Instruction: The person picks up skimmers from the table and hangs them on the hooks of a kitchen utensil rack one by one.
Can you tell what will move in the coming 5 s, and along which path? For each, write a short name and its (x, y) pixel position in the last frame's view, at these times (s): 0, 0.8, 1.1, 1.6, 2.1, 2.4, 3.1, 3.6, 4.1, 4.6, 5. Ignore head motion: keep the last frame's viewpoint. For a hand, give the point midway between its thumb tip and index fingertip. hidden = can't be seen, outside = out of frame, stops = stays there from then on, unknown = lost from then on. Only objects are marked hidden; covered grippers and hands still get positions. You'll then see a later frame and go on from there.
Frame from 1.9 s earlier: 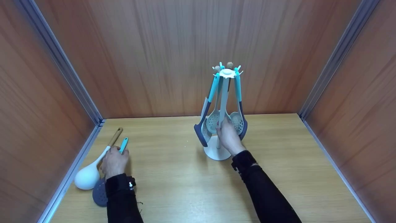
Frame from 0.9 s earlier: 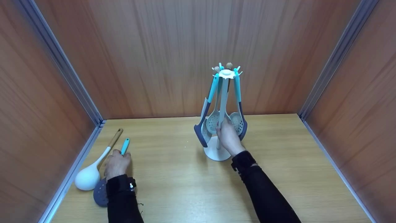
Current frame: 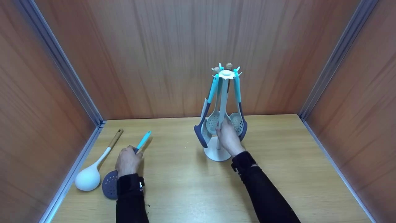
dark skimmer with turquoise handle: (127, 164) (135, 155) (137, 150) (141, 143) (148, 139) (154, 136) (169, 131) (177, 129) (186, 128) (195, 124) (202, 122)
left hand: (135, 153) (142, 147) (142, 144) (143, 139) (150, 133) (157, 130) (172, 128) (181, 126) (190, 124) (198, 122) (204, 120)

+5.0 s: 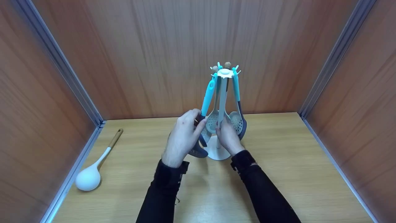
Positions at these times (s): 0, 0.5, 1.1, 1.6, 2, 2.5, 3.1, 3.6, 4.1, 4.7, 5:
dark skimmer with turquoise handle: (201, 121) (207, 117) (209, 117) (210, 117) (210, 116) (211, 115) stops
left hand: (203, 119) (209, 115) (212, 112) (212, 113) (212, 113) (211, 115) (208, 116) (196, 116) (183, 118) (175, 122) (171, 124)

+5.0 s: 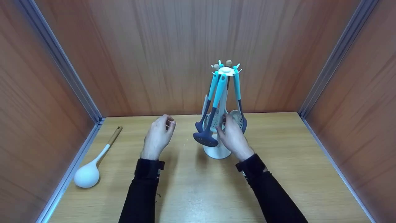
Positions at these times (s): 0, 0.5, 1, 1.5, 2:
left hand: (171, 122) (161, 123) (151, 127) (140, 130) (128, 133)
right hand: (218, 121) (217, 123) (215, 133) (217, 143) (218, 152)

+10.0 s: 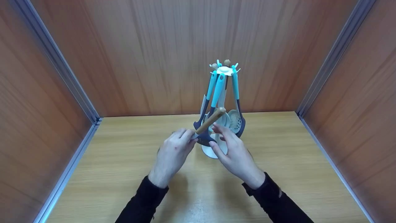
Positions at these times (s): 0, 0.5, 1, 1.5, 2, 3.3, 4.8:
white ladle with wooden handle: (191, 139) (201, 143) (205, 143) (210, 142) (216, 138) (227, 124) (228, 113)
left hand: (193, 138) (203, 142) (207, 143) (207, 143) (199, 134) (176, 127) (173, 133)
right hand: (209, 133) (208, 130) (210, 130) (211, 128) (215, 123) (226, 103) (226, 98)

